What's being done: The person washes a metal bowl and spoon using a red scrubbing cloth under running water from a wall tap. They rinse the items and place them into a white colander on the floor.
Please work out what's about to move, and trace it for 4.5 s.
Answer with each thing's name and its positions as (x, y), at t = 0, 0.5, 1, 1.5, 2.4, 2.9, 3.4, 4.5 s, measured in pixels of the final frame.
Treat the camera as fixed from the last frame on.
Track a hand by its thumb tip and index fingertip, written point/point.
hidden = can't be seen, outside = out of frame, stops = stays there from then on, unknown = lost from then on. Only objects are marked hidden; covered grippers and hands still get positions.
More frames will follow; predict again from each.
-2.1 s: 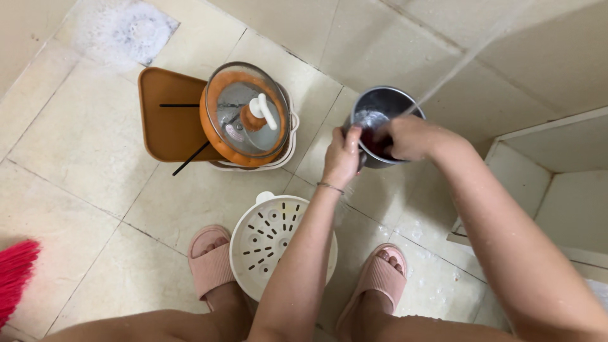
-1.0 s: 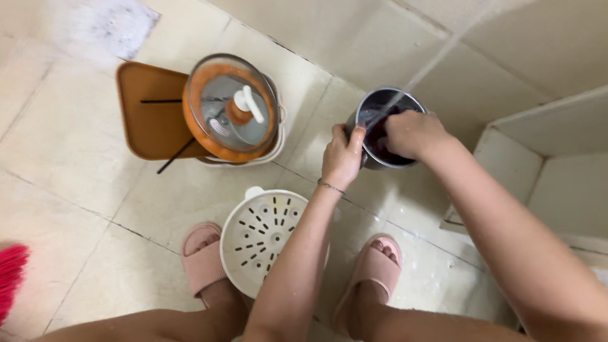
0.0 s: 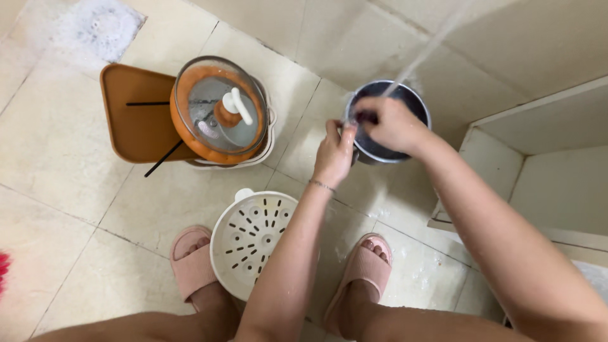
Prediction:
metal bowl: (388, 122) (381, 119) (424, 120) (386, 100) (388, 104) (386, 111) (383, 118) (383, 122)
metal spoon: (353, 157) (362, 137) (371, 119) (344, 155) (350, 153) (353, 152) (328, 159) (336, 167)
red scrubbing cloth: (367, 116) hidden hidden hidden (365, 109) (373, 135) (376, 133) (387, 112)
left hand: (352, 123)/(342, 126) (349, 94)/(349, 112) (391, 105)/(390, 103) (348, 98)/(350, 96) (360, 127)/(345, 88) (353, 120)/(343, 89) (357, 124)/(344, 93) (360, 121)/(353, 96)
right hand: (366, 126)/(358, 116) (379, 123)/(379, 117) (470, 106)/(441, 98) (371, 128)/(379, 115) (362, 115)/(355, 99) (362, 128)/(365, 118) (382, 137)/(384, 132) (382, 137)/(382, 125)

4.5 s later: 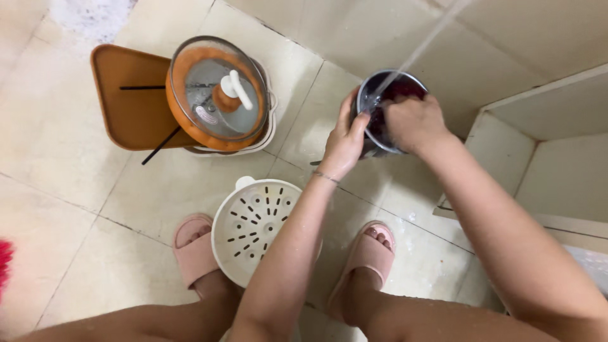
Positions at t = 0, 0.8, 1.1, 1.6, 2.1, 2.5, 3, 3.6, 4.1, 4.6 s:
metal bowl: (390, 112) (395, 113) (390, 98) (388, 106) (357, 86) (410, 99) (424, 102) (407, 106) (407, 118) (400, 121)
metal spoon: (340, 159) (342, 155) (361, 150) (368, 163) (349, 151) (374, 123) (362, 150) (362, 168) (358, 175) hidden
red scrubbing cloth: (394, 102) (393, 127) (491, 109) (424, 139) (428, 145) (431, 150) (435, 157) (397, 100) (384, 100) (379, 142)
left hand: (367, 111)/(360, 84) (369, 108)/(360, 85) (344, 104)/(380, 120) (359, 129)/(376, 139) (332, 123)/(347, 134) (373, 115)/(373, 116) (385, 90)/(374, 93) (372, 89)/(378, 81) (370, 100)/(366, 88) (373, 108)/(362, 90)
right hand: (388, 128)/(389, 115) (388, 98)/(376, 103) (514, 85)/(513, 67) (404, 92)/(409, 125) (350, 105)/(392, 71) (398, 117)/(447, 96) (474, 113)/(421, 132) (409, 111)/(411, 98) (380, 134)/(365, 118) (393, 146)/(394, 146)

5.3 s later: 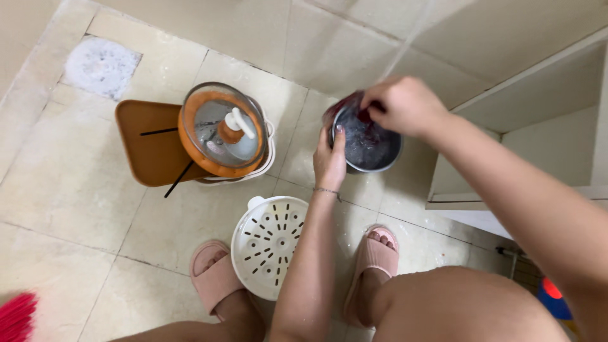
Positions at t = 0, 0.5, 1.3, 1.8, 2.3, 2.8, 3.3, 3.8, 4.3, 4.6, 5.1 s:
metal bowl: (366, 136) (364, 134) (375, 118) (401, 65) (395, 65) (404, 55) (380, 77) (404, 62) (431, 89) outside outside
metal spoon: hidden hidden hidden hidden (311, 85) (370, 121) (364, 128) hidden hidden hidden hidden
red scrubbing cloth: (357, 107) (366, 126) (389, 143) outside hidden hidden hidden hidden hidden hidden hidden
left hand: (340, 128)/(332, 122) (343, 125)/(336, 118) (373, 104)/(356, 92) (413, 85)/(404, 52) (412, 52)/(397, 17) (381, 29)/(369, 35) (368, 42)/(355, 45) (395, 43)/(375, 28) (393, 40)/(379, 68) (392, 20)/(375, 46) (403, 29)/(397, 52)
right hand: (374, 114)/(367, 107) (376, 144)/(380, 146) (386, 124)/(380, 135) outside unknown

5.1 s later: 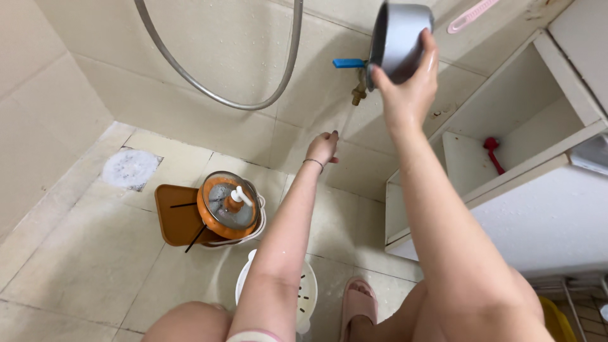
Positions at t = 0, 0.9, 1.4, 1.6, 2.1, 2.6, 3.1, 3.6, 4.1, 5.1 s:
metal bowl: (400, 43) (346, 161) (342, 172) (343, 165) (364, 168) (374, 166) (373, 216) (310, 239) (294, 301) (293, 295)
metal spoon: hidden (308, 198) (308, 217) (324, 220) (368, 227) (296, 192) (266, 181) (223, 204) (253, 309) (286, 297)
left hand: (337, 131)/(338, 144) (328, 169)/(330, 175) (324, 176)/(327, 182) (328, 178)/(337, 186) (359, 187)/(370, 192) (321, 150)/(326, 168) (329, 183)/(315, 189) (292, 188)/(278, 199) (284, 248)/(279, 260) (256, 262)/(254, 269)
right hand: (373, 67)/(430, 26) (366, 148)/(387, 137) unknown

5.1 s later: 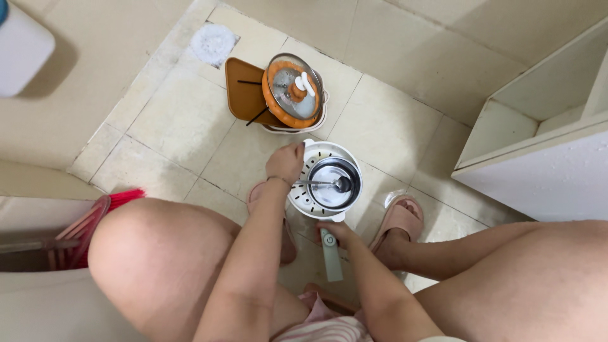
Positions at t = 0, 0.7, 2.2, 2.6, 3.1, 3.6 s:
metal bowl: (333, 183) (363, 143) (375, 131) stops
metal spoon: (326, 183) (349, 144) (363, 129) stops
white colander pot with green handle: (323, 181) (353, 140) (363, 125) stops
left hand: (302, 143)/(299, 152) (291, 141)/(288, 149) (323, 59)/(319, 53) (320, 13)/(327, 10) (311, 87)/(298, 83) (338, 80)/(332, 66)
right hand: (318, 224)/(318, 225) (337, 187)/(337, 189) (384, 102)/(379, 102) (455, 45)/(452, 52) (451, 37)/(447, 40) (461, 50)/(470, 28)

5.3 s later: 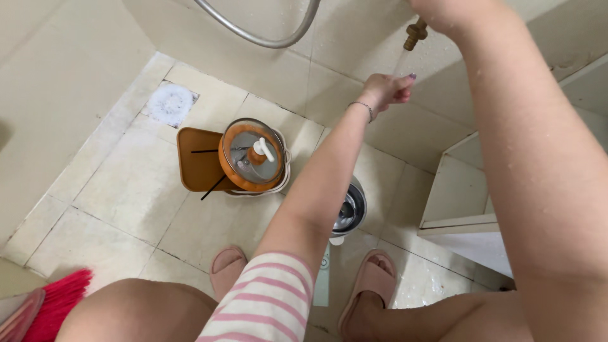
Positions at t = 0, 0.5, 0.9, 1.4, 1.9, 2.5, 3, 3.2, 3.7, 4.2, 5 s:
left hand: (411, 79)/(404, 90) (361, 130)/(349, 122) (364, 123)/(357, 116) (317, 162)/(318, 138) (292, 189)/(297, 161) (281, 196)/(276, 186) (279, 192)/(281, 181) (282, 196)/(288, 183) (299, 216)/(305, 205) (280, 200)/(287, 193) (280, 204)/(287, 196)

